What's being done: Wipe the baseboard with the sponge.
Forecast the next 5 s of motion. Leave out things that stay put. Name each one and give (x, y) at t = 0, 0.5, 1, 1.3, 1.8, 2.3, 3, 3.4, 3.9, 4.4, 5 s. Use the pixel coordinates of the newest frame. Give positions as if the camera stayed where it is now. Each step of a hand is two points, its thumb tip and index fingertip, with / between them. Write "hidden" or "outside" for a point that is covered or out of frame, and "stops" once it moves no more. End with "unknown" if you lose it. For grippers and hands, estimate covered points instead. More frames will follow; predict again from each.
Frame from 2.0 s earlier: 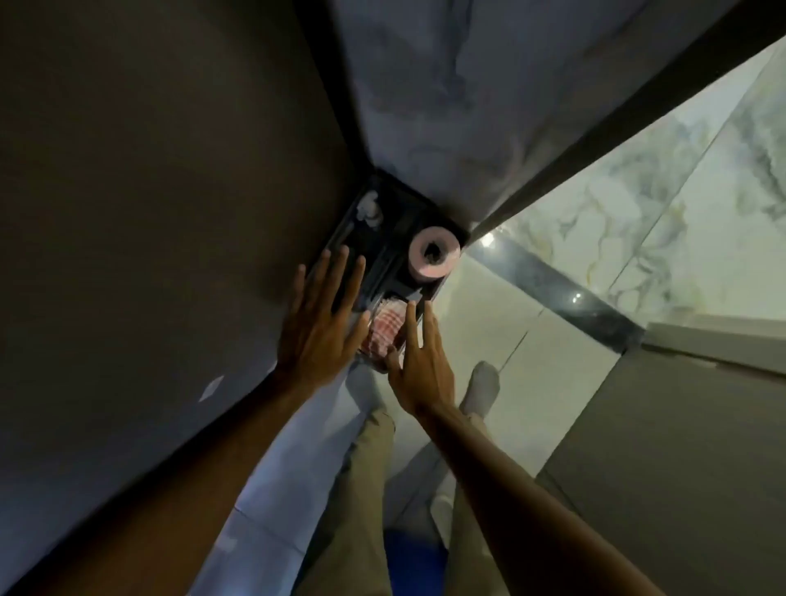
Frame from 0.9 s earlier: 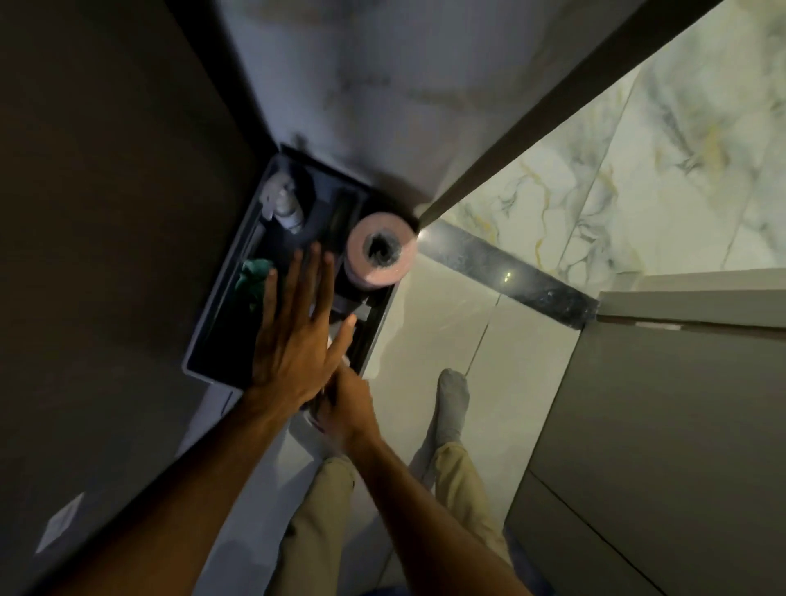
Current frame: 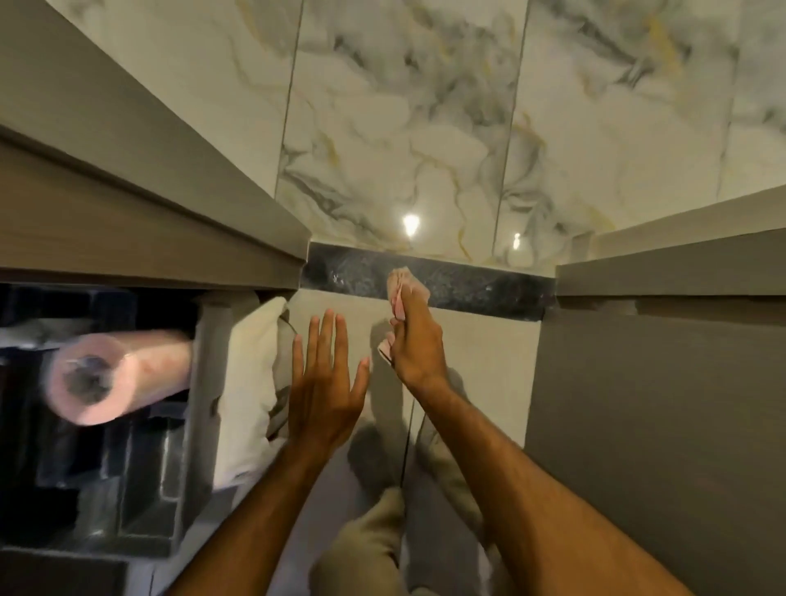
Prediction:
pink and white checkered cleaning sponge cloth: (399, 307) (353, 263) (346, 275) (327, 265) (346, 290) (356, 288) (354, 270) (385, 262) (402, 274) (422, 286) (516, 290)
left hand: (363, 359)/(339, 325) (352, 333)/(335, 310) (348, 334)/(332, 311) (344, 333)/(323, 312) (345, 333)/(321, 313) (345, 333)/(322, 312) (347, 336)/(326, 313) (348, 335)/(330, 312) (380, 331)/(366, 304) (380, 332)/(367, 306) (391, 332)/(381, 301)
right hand: (394, 333)/(404, 300) (360, 285)/(356, 256) (348, 293)/(341, 270) (332, 289)/(324, 266) (348, 309)/(337, 287) (356, 303)/(346, 280) (351, 290)/(348, 264) (373, 277)/(380, 251) (398, 298)/(401, 273) (416, 302)/(421, 276) (503, 288)/(527, 276)

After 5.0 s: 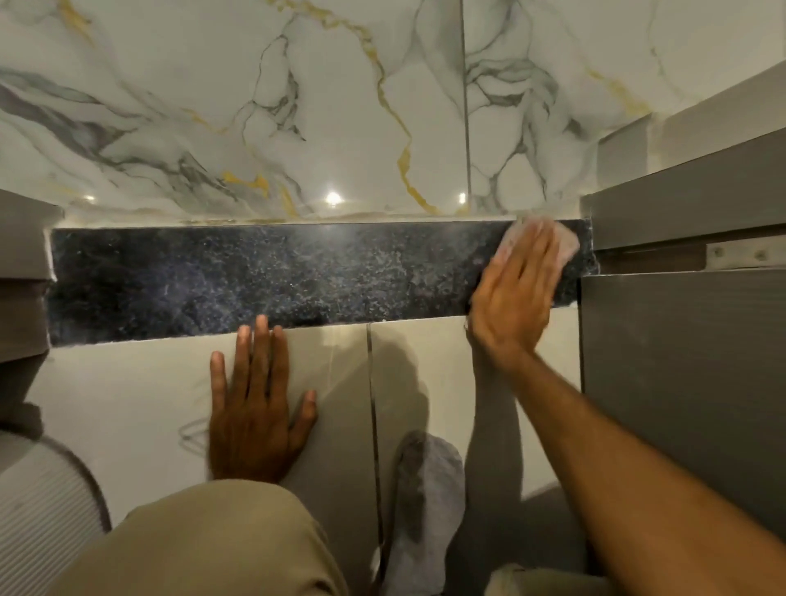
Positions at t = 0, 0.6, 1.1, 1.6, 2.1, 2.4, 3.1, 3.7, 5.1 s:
pink and white checkered cleaning sponge cloth: (536, 253) (479, 218) (418, 219) (383, 238) (363, 247) (340, 186) (306, 266) (248, 198) (150, 240)
left hand: (304, 389)/(268, 332) (306, 385)/(276, 327) (308, 385)/(277, 328) (309, 385)/(279, 327) (308, 381)/(270, 327) (311, 379)/(270, 326) (237, 407)/(175, 374) (231, 404)/(164, 374) (191, 425)/(115, 405)
right hand: (509, 254)/(548, 222) (446, 228)/(476, 184) (394, 243)/(415, 192) (346, 262)/(363, 207) (347, 280)/(356, 222) (306, 210)/(325, 154) (282, 290)/(282, 230) (181, 223)/(195, 159) (98, 289)/(98, 219)

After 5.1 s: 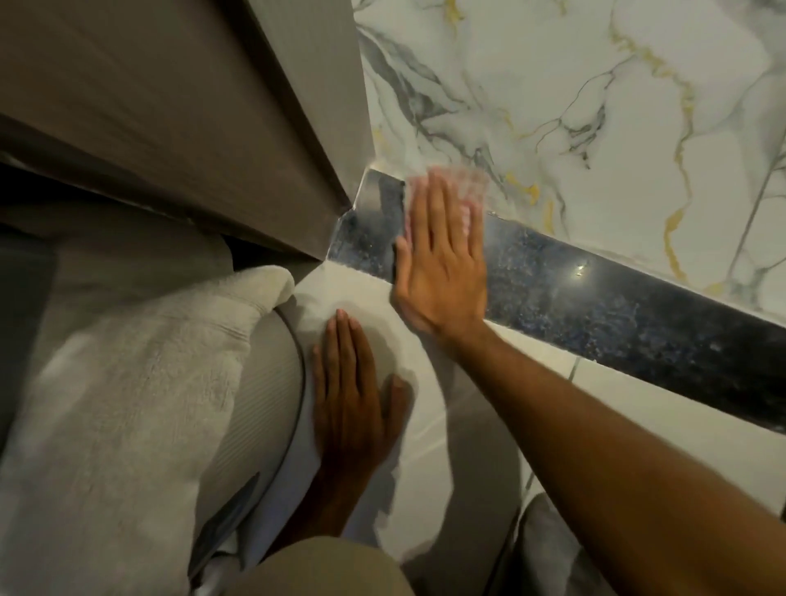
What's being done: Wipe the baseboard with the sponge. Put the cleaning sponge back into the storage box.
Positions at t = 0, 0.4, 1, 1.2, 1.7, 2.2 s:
pink and white checkered cleaning sponge cloth: (445, 206) (477, 245) (488, 405) (686, 515) hidden hidden
left hand: (389, 371)/(343, 326) (377, 374)/(344, 328) (446, 475)/(363, 368) unknown
right hand: (388, 230)/(415, 174) (436, 272)/(450, 216) (511, 443)/(489, 366) outside/(674, 472) unknown

